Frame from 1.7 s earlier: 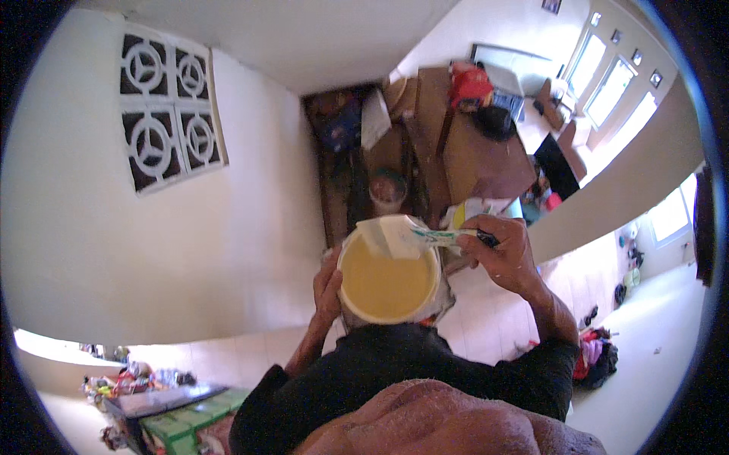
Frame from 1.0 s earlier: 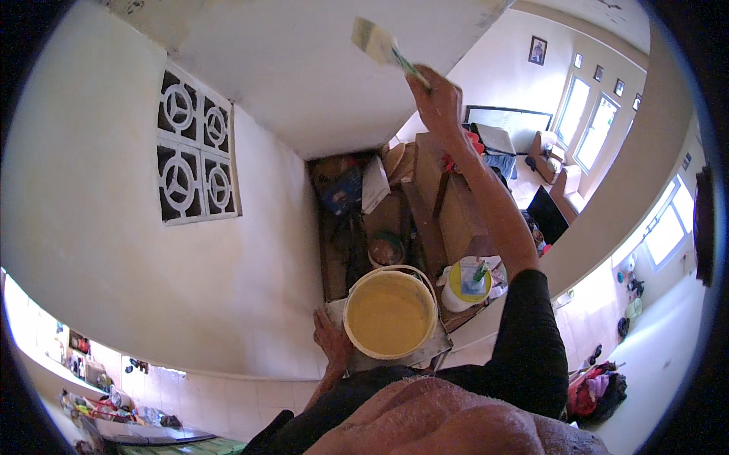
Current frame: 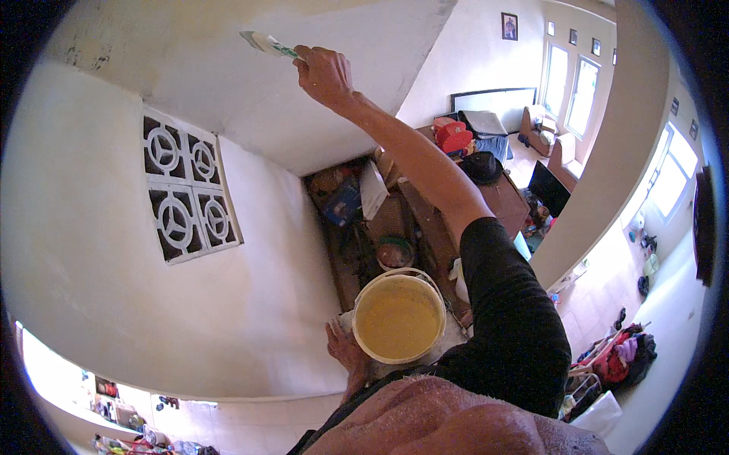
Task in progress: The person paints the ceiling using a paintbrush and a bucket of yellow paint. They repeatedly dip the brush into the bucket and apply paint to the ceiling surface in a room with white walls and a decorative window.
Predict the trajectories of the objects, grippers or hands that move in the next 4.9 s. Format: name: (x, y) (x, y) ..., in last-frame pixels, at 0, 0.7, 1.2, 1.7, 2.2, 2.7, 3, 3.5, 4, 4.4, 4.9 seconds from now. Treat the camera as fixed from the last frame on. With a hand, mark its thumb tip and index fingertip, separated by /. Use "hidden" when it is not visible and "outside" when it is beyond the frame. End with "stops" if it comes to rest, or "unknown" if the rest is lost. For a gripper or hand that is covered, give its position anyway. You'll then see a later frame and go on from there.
paintbrush with green and white handle: (277, 47) (425, 11) (449, 14) (265, 48) (329, 8) (358, 7) (480, 10) (331, 98) (403, 308) (397, 312) (394, 300)
left hand: (354, 330)/(334, 322) (355, 328)/(336, 321) (359, 329)/(338, 320) (355, 330)/(335, 321) (359, 327)/(341, 318) (352, 329)/(335, 320) (355, 328)/(337, 319) (354, 332)/(335, 324) (335, 329)/(334, 318) (346, 324)/(349, 311) (356, 328)/(355, 313)
right hand: (299, 64)/(297, 54) (418, 25)/(422, 22) (446, 32)/(452, 29) (287, 67)/(286, 55) (323, 45)/(330, 28) (374, 24)/(371, 10) (468, 21)/(472, 22) (361, 104)/(362, 99) (413, 303)/(407, 290) (406, 311)/(400, 300) (425, 301)/(417, 290)

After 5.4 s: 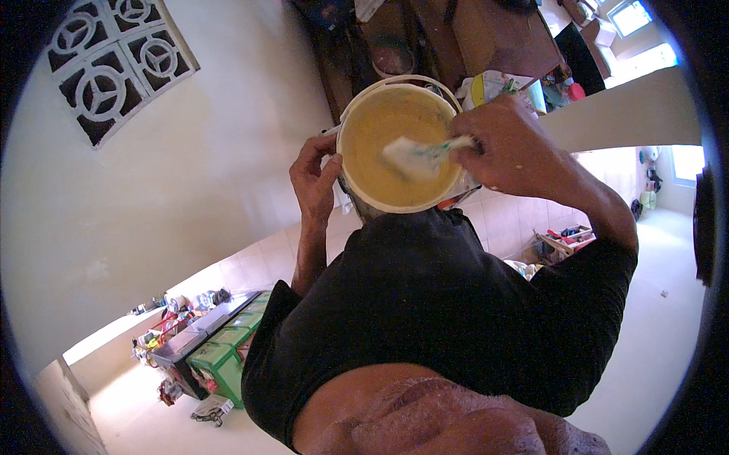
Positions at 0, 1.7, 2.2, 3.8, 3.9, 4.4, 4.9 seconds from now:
left hand: (340, 158)/(339, 141) (347, 136)/(314, 130) (335, 140)/(317, 132) (328, 147)/(313, 137) stops

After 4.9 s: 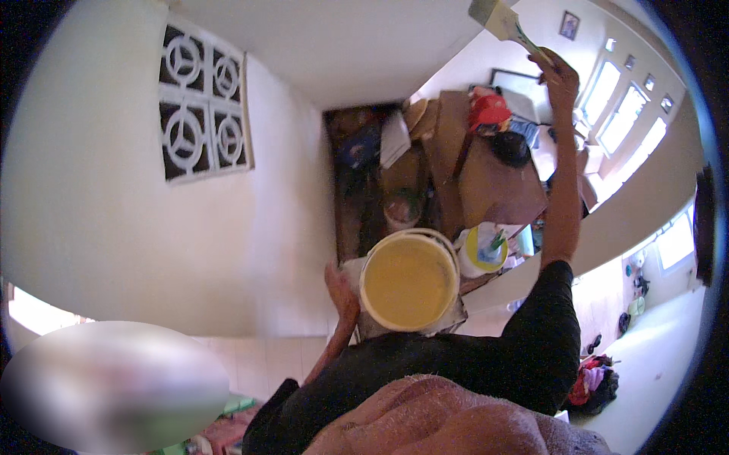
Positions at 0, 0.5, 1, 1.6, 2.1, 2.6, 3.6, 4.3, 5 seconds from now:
paintbrush with green and white handle: (513, 30) (416, 271) (412, 272) (427, 240) (403, 291) (433, 266) outside outside outside
left hand: (343, 276)/(332, 265) (345, 276)/(329, 262) (339, 275)/(332, 261) (357, 276)/(360, 265) (359, 274)/(364, 263) (357, 273)/(361, 266) (347, 270)/(329, 258) (340, 282)/(323, 274) (343, 281)/(328, 272)
right hand: (530, 53)/(528, 51) (447, 263)/(439, 247) (424, 266)/(423, 254) (452, 269)/(446, 240) (432, 284)/(426, 272) (459, 273)/(459, 258) (403, 4)/outside (396, 12)/(399, 5) (499, 15)/(501, 17)

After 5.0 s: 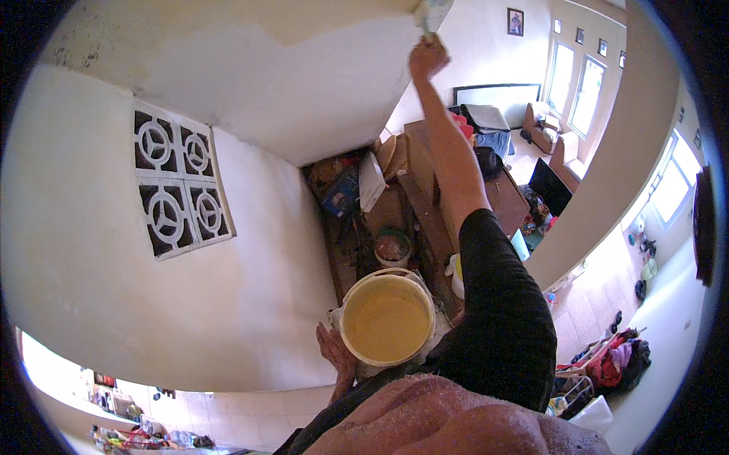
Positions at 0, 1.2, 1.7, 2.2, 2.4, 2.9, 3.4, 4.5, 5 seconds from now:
paintbrush with green and white handle: (427, 20) (315, 93) (387, 301) (381, 317) (383, 311) (374, 294) (393, 331) (383, 301) (399, 328)
left hand: (334, 330)/(320, 325) (334, 331)/(321, 324) (332, 339)/(320, 329) (330, 337)/(320, 326) (324, 336)/(316, 327) (343, 316)/(352, 307) (346, 319)/(352, 307) (341, 324)/(343, 313) (347, 318)/(353, 306)
right hand: (424, 39)/(427, 39) (352, 94)/(350, 82) (401, 281)/(397, 274) (384, 308)/(381, 301) (393, 303)/(388, 294) (413, 297)/(400, 285) (419, 318)/(415, 307) (417, 300)/(408, 289) (411, 319)/(408, 309)

